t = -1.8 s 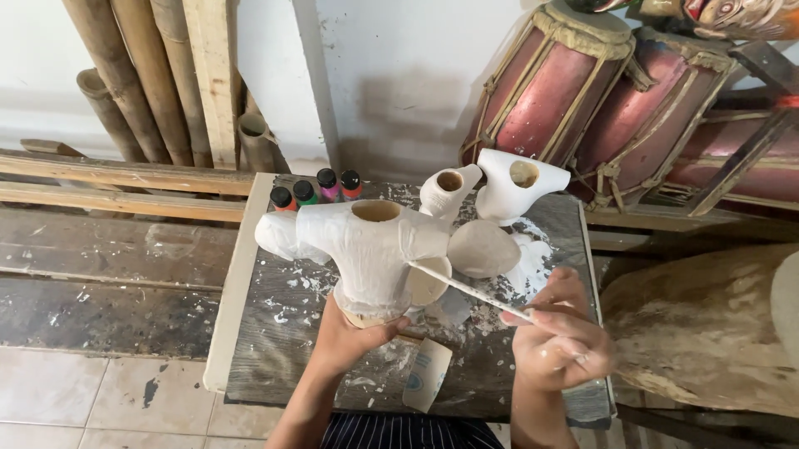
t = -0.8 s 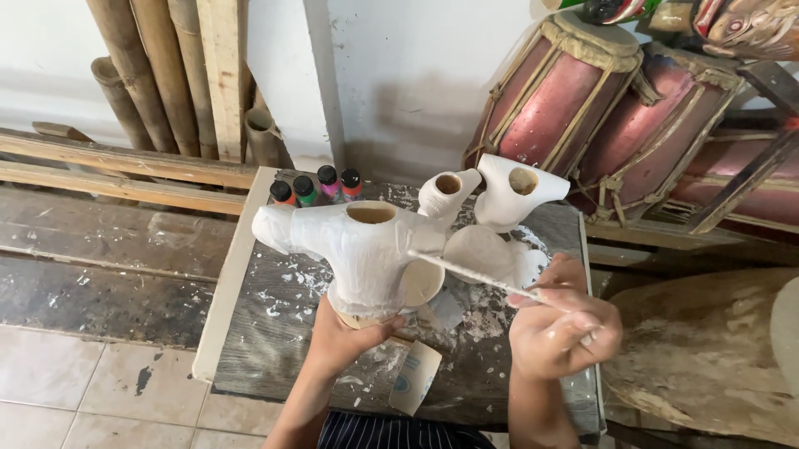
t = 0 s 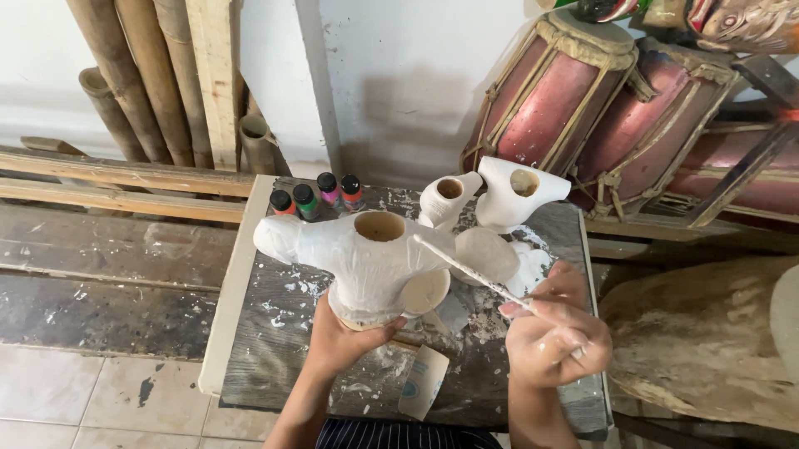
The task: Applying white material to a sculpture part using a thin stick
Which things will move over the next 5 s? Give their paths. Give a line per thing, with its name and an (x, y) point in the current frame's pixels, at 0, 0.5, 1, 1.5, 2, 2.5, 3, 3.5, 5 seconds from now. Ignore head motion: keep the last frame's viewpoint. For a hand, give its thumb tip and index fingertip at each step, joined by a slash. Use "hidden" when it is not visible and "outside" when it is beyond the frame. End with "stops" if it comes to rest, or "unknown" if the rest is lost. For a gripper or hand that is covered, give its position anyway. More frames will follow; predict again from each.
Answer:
white-coated wooden torso sculpture with bare wood base: (372, 264) (373, 264) (373, 260) (376, 262) (374, 262) (375, 257) (374, 250) (379, 257) (380, 249)
thin white-coated stick: (487, 283) (481, 280) (461, 308) (461, 291) (468, 295) (436, 304) (492, 282) (500, 297) (510, 269)
left hand: (400, 324)/(381, 286) (396, 320)/(381, 290) (392, 320)/(367, 285) (394, 310)/(347, 261) (389, 307)/(330, 257) (387, 302)/(325, 254) (396, 291)/(369, 240) (392, 310)/(371, 258) (404, 316)/(389, 284)
right hand: (574, 333)/(545, 309) (573, 328)/(545, 306) (546, 365)/(525, 340) (558, 325)/(530, 319) (556, 345)/(527, 333) (530, 347)/(499, 331) (569, 338)/(540, 323) (565, 324)/(562, 321) (595, 320)/(580, 301)

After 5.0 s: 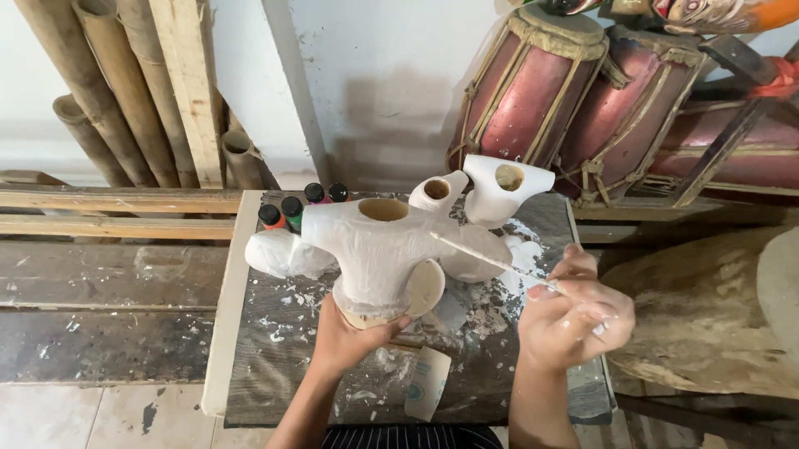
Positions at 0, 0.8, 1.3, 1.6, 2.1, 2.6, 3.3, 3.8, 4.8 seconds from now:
white-coated wooden torso sculpture with bare wood base: (377, 257) (383, 255) (382, 247) (378, 251) (370, 254) (361, 254) (378, 262) (376, 264) (361, 239)
thin white-coated stick: (507, 267) (458, 289) (446, 256) (456, 282) (475, 265) (421, 291) (480, 255) (486, 245) (503, 257)
left hand: (406, 322)/(389, 291) (412, 320)/(396, 291) (412, 312)/(391, 284) (407, 316)/(396, 290) (380, 319)/(395, 284) (323, 297)/(384, 295) (364, 330)/(400, 298) (361, 332)/(395, 304) (385, 316)/(380, 271)
right hand: (594, 311)/(578, 293) (540, 312)/(511, 298) (524, 274)/(499, 273) (532, 283)/(509, 276) (518, 259)/(502, 261) (428, 291)/(426, 292) (574, 272)/(549, 266) (578, 270)/(554, 270) (584, 275)/(553, 275)

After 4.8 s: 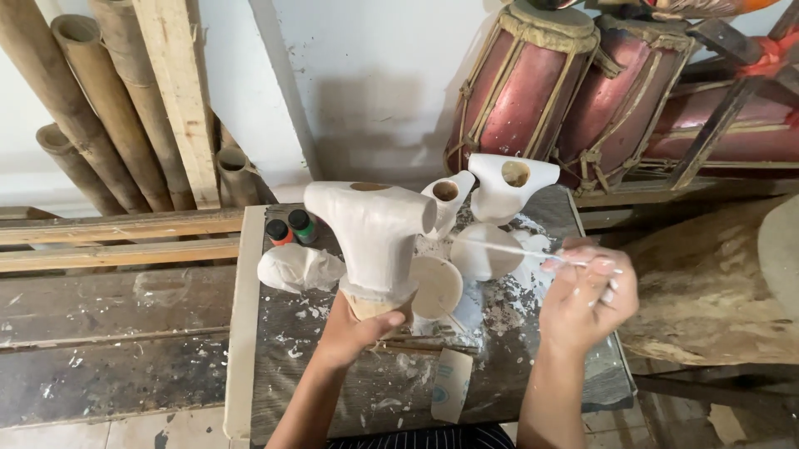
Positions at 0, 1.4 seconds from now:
white-coated wooden torso sculpture with bare wood base: (376, 244) (490, 181)
left hand: (409, 320)/(396, 275) (411, 294)/(373, 225)
right hand: (608, 263)/(576, 265) (453, 273)/(464, 226)

